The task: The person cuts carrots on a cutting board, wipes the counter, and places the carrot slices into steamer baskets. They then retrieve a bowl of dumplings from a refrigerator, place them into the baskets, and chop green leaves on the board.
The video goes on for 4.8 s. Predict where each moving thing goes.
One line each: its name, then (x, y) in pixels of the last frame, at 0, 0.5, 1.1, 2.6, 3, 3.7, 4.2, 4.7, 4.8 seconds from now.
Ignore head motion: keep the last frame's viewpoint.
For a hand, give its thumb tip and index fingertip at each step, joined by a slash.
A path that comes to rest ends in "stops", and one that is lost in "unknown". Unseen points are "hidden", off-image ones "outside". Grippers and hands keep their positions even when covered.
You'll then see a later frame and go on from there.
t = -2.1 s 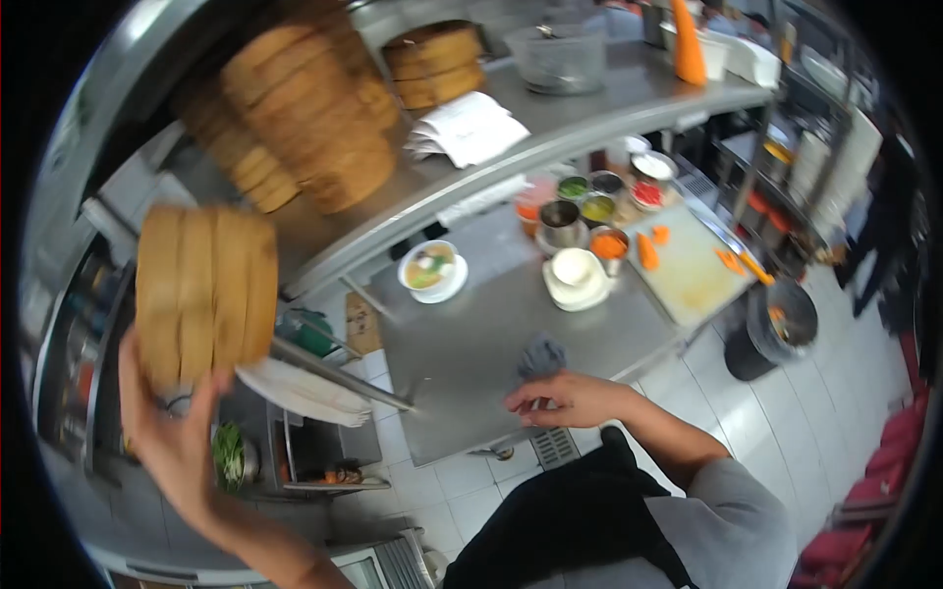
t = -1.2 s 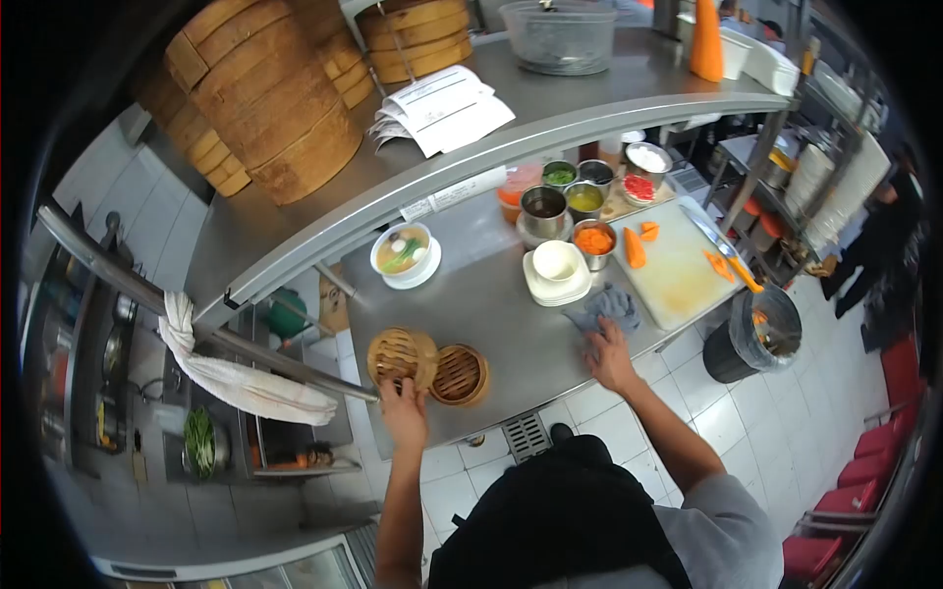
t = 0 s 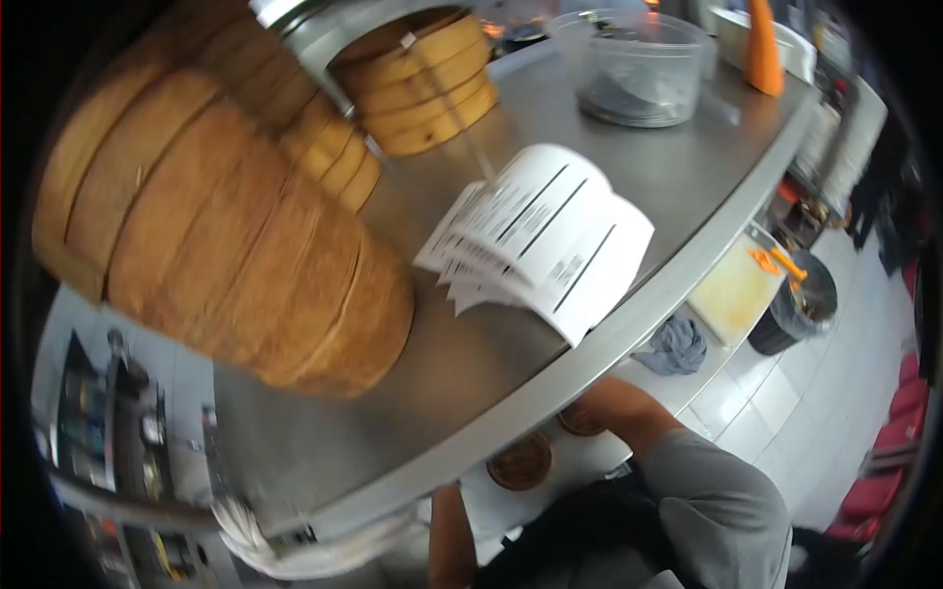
left hand: (445, 427)/(445, 429) (425, 370)/(432, 372) (469, 371)/(475, 363) unknown
right hand: (503, 350)/(500, 341) (479, 319)/(477, 310) (576, 374)/(575, 347) unknown

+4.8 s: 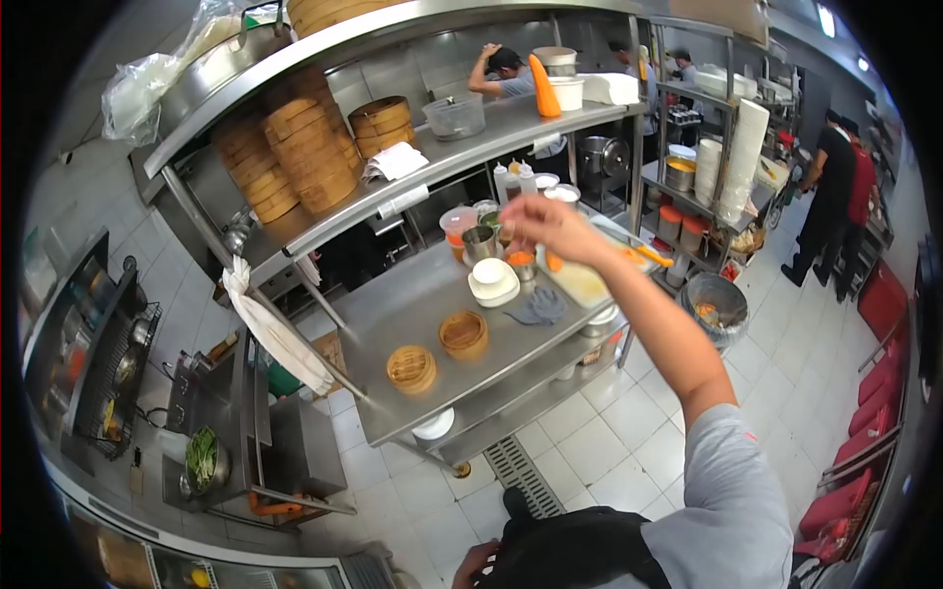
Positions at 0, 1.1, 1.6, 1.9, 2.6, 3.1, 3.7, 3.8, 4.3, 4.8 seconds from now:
light bamboo steamer basket: (411, 370) (411, 370) (411, 370) (411, 370) (411, 370) (411, 370) (411, 370) (411, 370) (403, 369) (249, 246)
darker bamboo steamer basket: (464, 336) (464, 336) (464, 336) (464, 336) (464, 336) (464, 336) (464, 336) (464, 336) (467, 336) (439, 251)
perforated metal disc: hidden (474, 64) (596, 202) (513, 290) (460, 347) (463, 340) (468, 348) (470, 348) (509, 364) (531, 242)
perforated metal disc: hidden hidden hidden hidden hidden (395, 378) (378, 398) (393, 410) (416, 418) (244, 325)
left hand: (496, 537)/(503, 545) (441, 102)/(436, 96) (447, 111)/(446, 106) (448, 122)/(439, 118) (384, 110)/(374, 97) (384, 364)/(382, 366) (369, 381)/(367, 374) (385, 388)/(385, 378) (408, 389)/(402, 385) (239, 283)/(228, 280)
right hand: (509, 222)/(503, 219) (480, 56)/(483, 50) (589, 174)/(587, 165) (518, 268)/(515, 261) (471, 343)/(465, 339) (465, 333)/(461, 326) (474, 342)/(455, 325) (474, 338)/(459, 322) (489, 348)/(483, 335) (478, 227)/(469, 215)

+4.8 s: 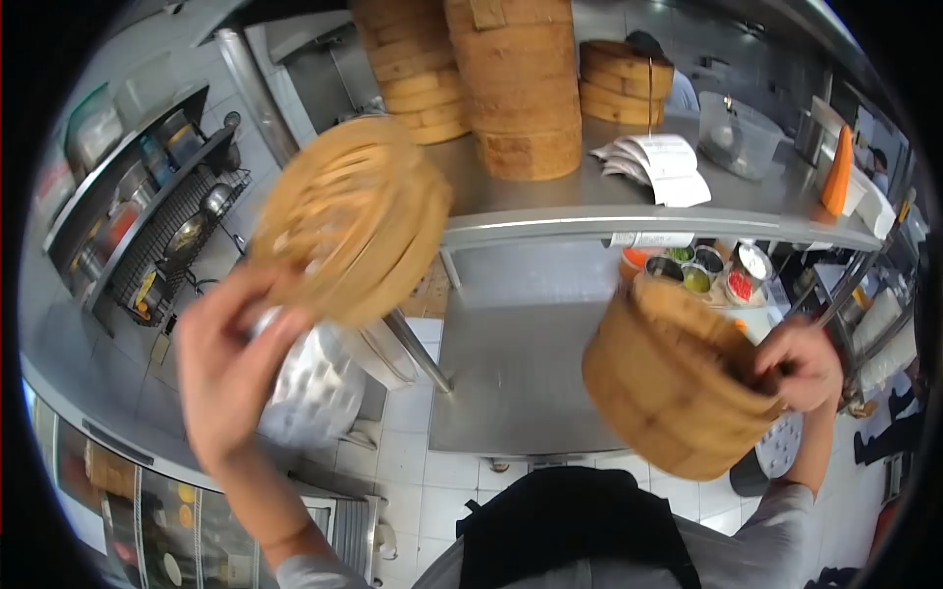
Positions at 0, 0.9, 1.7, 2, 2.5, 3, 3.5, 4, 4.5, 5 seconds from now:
light bamboo steamer basket: (351, 224) (392, 192) (359, 405) (520, 398) (538, 396) (533, 400) (549, 389) stops
darker bamboo steamer basket: (681, 380) (381, 129) (599, 391) (608, 387) stops
perforated metal disc: (779, 442) (455, 169) (619, 440) (631, 424) (597, 390) (611, 389) stops
perforated metal disc: (306, 386) (305, 324) (475, 437) (496, 448) (527, 392) (549, 392) stops
round carrot slice: hidden hidden hidden hidden hidden hidden hidden (744, 388) (730, 355) (598, 389)
handful of carrot slices: hidden hidden hidden hidden hidden hidden hidden (692, 327) (689, 306) (585, 414)
left hand: (308, 316)/(290, 286) (306, 264)/(297, 227) (299, 437)/(292, 412) (507, 425)/(504, 412) (516, 373)/(516, 369) (516, 381)/(516, 370) (686, 330)/(689, 324) (691, 322)/(694, 321) (677, 299)/(684, 295) (582, 407)/(584, 402)
right hand: (754, 398)/(746, 355) (409, 127)/(415, 102) (609, 422)/(612, 409) (626, 407)/(627, 392) (608, 384)/(615, 374) (698, 337)/(697, 331) (703, 311)/(704, 306) (746, 382)/(745, 386) (732, 352)/(728, 350) (606, 385)/(602, 378)

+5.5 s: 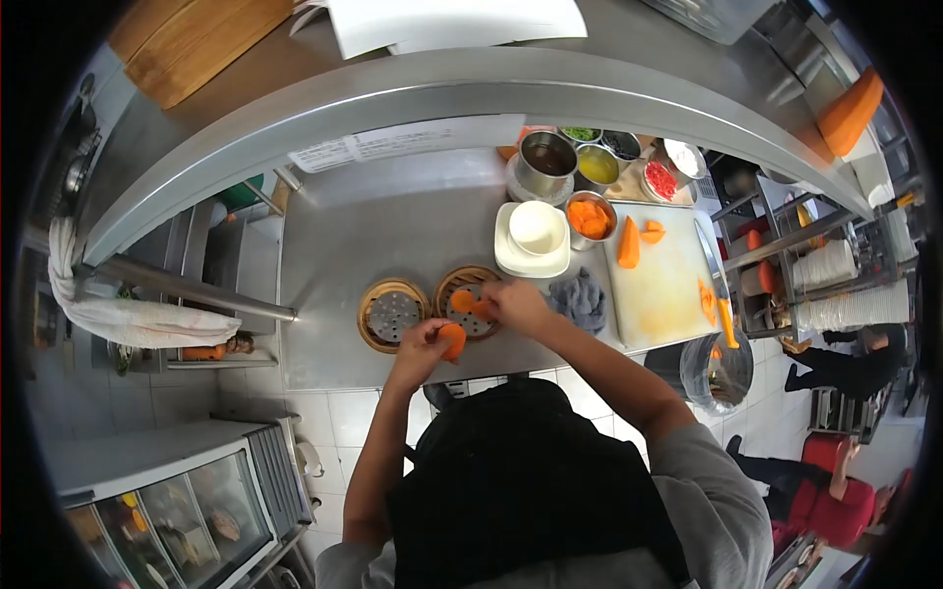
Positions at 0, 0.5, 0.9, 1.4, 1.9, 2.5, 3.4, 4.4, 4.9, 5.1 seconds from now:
handful of carrot slices: (449, 340) (458, 328) (426, 335) (381, 352) (385, 327) (381, 340) hidden hidden hidden hidden
left hand: (452, 327)/(457, 324) (458, 312)/(457, 311) (421, 323)/(423, 318) (378, 334)/(383, 336) (378, 316)/(371, 314) (379, 329)/(380, 321) (482, 332)/(478, 317) unknown
right hand: (487, 306)/(485, 293) (477, 304)/(473, 294) (477, 289)/(478, 276) (394, 299)/(400, 288) (401, 310)/(405, 297) (405, 305)/(411, 299) (610, 222)/(613, 221) (402, 449)/(402, 437) (327, 428)/(329, 422) (164, 515)/(162, 505)

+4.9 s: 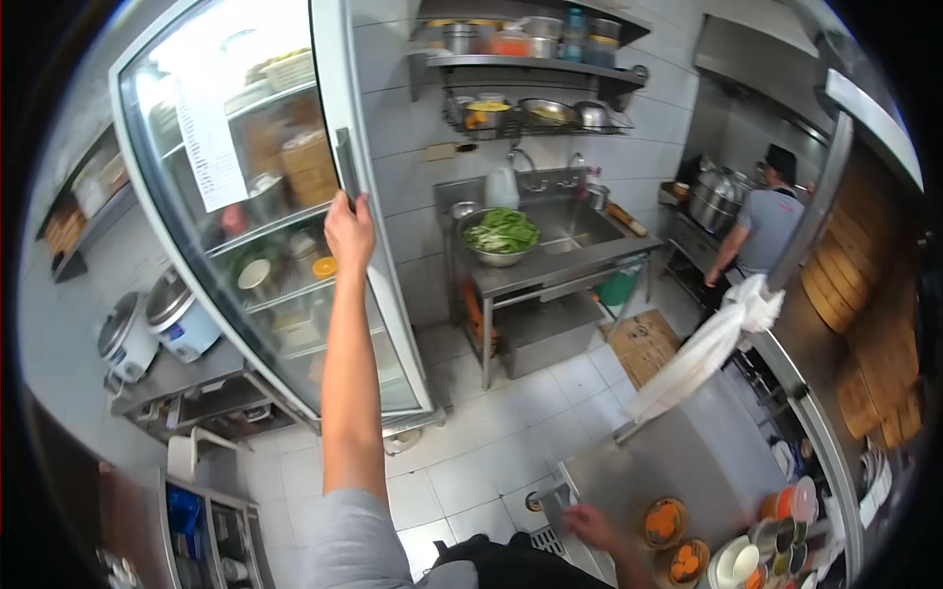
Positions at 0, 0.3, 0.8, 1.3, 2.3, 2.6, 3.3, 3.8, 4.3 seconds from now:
glass refrigerator door: (265, 221) (211, 256) (120, 314) (138, 306) (118, 338) (118, 338) (118, 338) (118, 338) hidden
metal bowl of dumplings: (265, 199) (265, 199) (258, 198) (232, 186) (630, 489) stops
red plastic bag: (233, 219) (233, 219) (233, 219) (233, 219) (233, 219) (233, 219) (243, 200) (228, 176) hidden
left hand: (361, 192)/(349, 206) (239, 356)/(246, 356) (90, 490)/(91, 471) (115, 404)/(91, 394) (579, 454)/(585, 442) (362, 303)/(357, 297) (251, 204)/(246, 197) (231, 175)/(232, 172) (270, 213)/(276, 204)
right hand: (564, 516)/(562, 512) (429, 367)/(429, 356) (252, 202)/(266, 186) (235, 190)/(250, 180) (613, 525)/(626, 516) (643, 528)/(658, 515) (460, 437)/(467, 425) (433, 427)/(441, 416) (501, 468)/(510, 456)

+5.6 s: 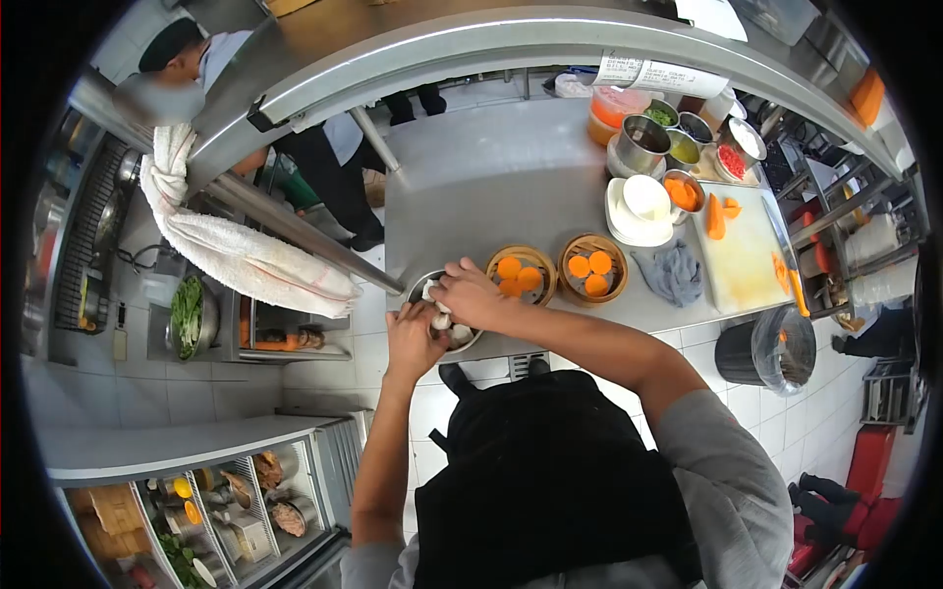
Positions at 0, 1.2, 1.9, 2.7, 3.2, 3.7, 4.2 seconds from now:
white dumpling: (432, 290) (519, 293) (488, 289) (452, 286) (537, 277) (527, 273) (525, 273)
white dumpling: hidden hidden hidden (433, 299) (509, 292) stops
left hand: (441, 334)/(439, 314) (509, 272)/(507, 258) (427, 304)/(428, 278) (433, 310)/(433, 281) (503, 290)/(512, 257) (501, 285)/(505, 255) (417, 318)/(430, 288)
right hand: (450, 311)/(441, 293) (518, 305)/(523, 278) (475, 302)/(471, 288) (469, 294)/(452, 279) (537, 275)/(534, 262) (525, 275)/(524, 257) (468, 315)/(461, 309)

